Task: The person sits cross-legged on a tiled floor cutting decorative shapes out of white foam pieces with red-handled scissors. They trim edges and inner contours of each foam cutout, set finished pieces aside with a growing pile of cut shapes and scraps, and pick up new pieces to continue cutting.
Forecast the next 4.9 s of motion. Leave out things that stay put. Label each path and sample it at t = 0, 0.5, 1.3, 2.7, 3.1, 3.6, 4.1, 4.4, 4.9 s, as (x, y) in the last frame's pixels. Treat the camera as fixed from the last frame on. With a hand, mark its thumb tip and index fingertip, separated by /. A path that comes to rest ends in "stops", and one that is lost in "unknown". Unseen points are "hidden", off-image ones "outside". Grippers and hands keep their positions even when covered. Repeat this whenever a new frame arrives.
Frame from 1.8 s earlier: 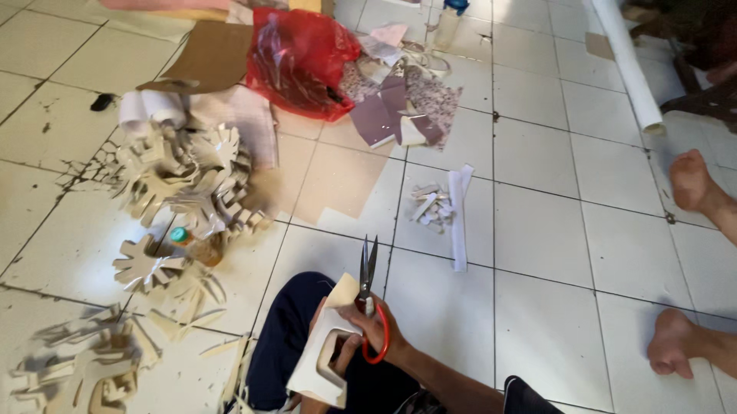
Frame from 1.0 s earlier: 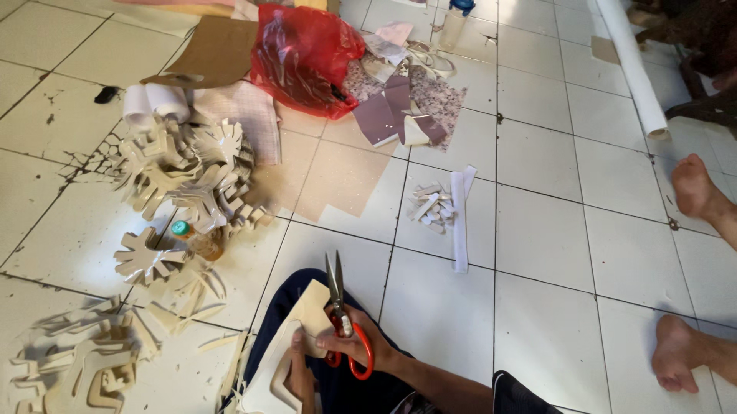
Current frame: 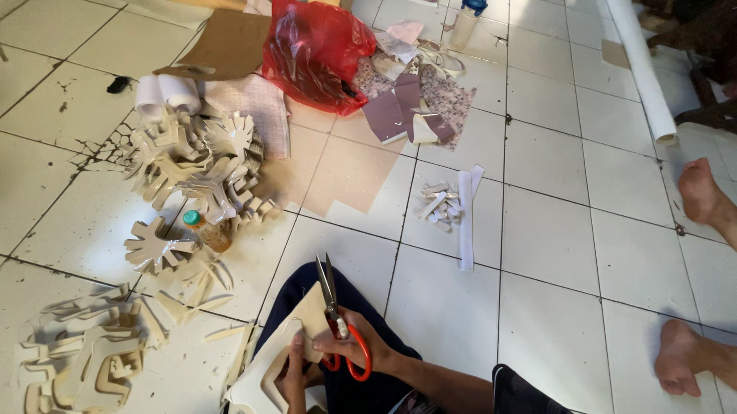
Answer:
red-handled scissors: (337, 321) (350, 320) (345, 326) (343, 327) (344, 327) (339, 330) (341, 329) (343, 325) (348, 306)
white foam cutout: (280, 351) (287, 347) (288, 353) (287, 353) (288, 352) (282, 357) (278, 357) (291, 359) (311, 339)
left hand: (297, 333)/(290, 332) (312, 331)/(314, 328) (312, 343)/(311, 346) (309, 343)/(305, 343) (310, 345)/(305, 345) (307, 348)/(299, 341) (283, 362)/(288, 346) (310, 353)/(305, 342) (327, 337)/(328, 323)
right hand: (316, 346)/(318, 326) (329, 342)/(326, 322) (326, 352)/(325, 337) (324, 353)/(322, 337) (325, 353)/(323, 338) (322, 356)/(320, 344) (328, 336)/(323, 340) (334, 331)/(319, 323) (348, 315)/(335, 306)

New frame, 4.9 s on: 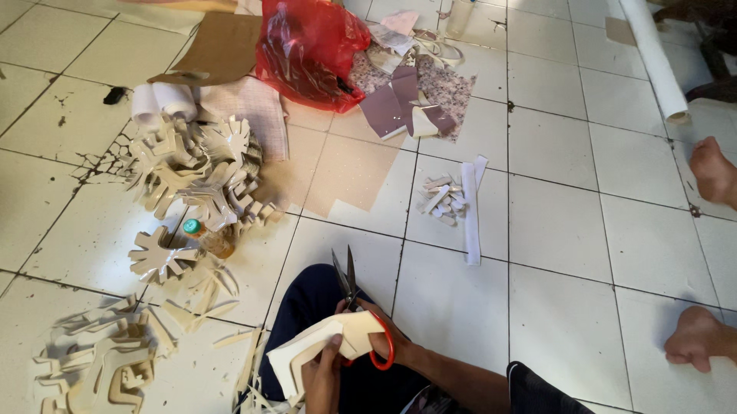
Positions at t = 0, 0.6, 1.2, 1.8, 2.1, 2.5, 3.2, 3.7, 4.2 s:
red-handled scissors: (356, 306) (361, 297) (368, 286) (364, 290) (360, 296) stops
white foam cutout: (320, 340) (310, 328) (318, 319) (313, 320) (301, 327) (305, 307) (298, 317) stops
left hand: (336, 337)/(336, 323) (322, 326)/(331, 327) (330, 315)/(335, 312) (328, 319)/(330, 319) (315, 321)/(315, 316) (319, 300)/(320, 298) (311, 309)/(309, 301) (311, 309)/(311, 301) (313, 307)/(317, 305)
right hand: (356, 315)/(342, 306) (346, 294)/(344, 301) (349, 284)/(348, 289) (348, 289)/(347, 294) (349, 290)/(344, 301) (353, 288)/(341, 302) (343, 298)/(341, 302) stops

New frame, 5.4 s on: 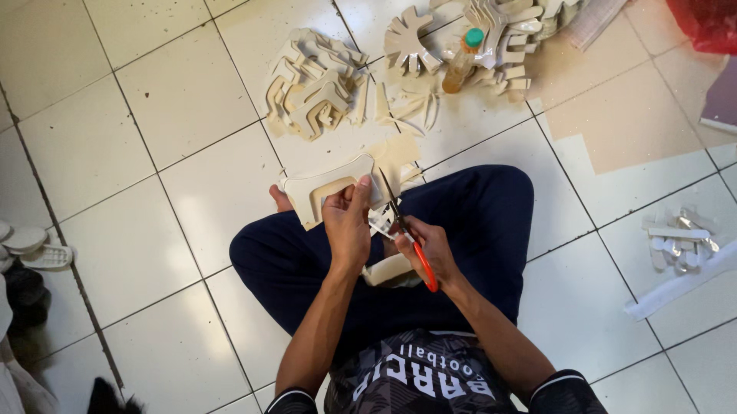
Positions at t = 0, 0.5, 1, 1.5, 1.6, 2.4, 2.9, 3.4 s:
red-handled scissors: (405, 228) (406, 224) (406, 230) (416, 231) (417, 232) (421, 240) (425, 240) (425, 233)
white foam cutout: (332, 184) (340, 188) (336, 179) (341, 180) (342, 180) (364, 192) (380, 204) (390, 227)
left hand: (363, 179)/(360, 201) (375, 193)/(373, 183) (363, 179)/(362, 171) (378, 190)/(373, 189) (380, 192)/(373, 186) (380, 193)/(376, 190) (377, 192)/(371, 163) (386, 195)/(381, 172)
right hand: (395, 237)/(391, 231) (399, 230)/(396, 241) (398, 237)/(401, 243) (410, 237)/(394, 231) (416, 237)/(399, 242) (418, 249)/(403, 249) (417, 248)/(415, 261) (425, 242)/(413, 251)

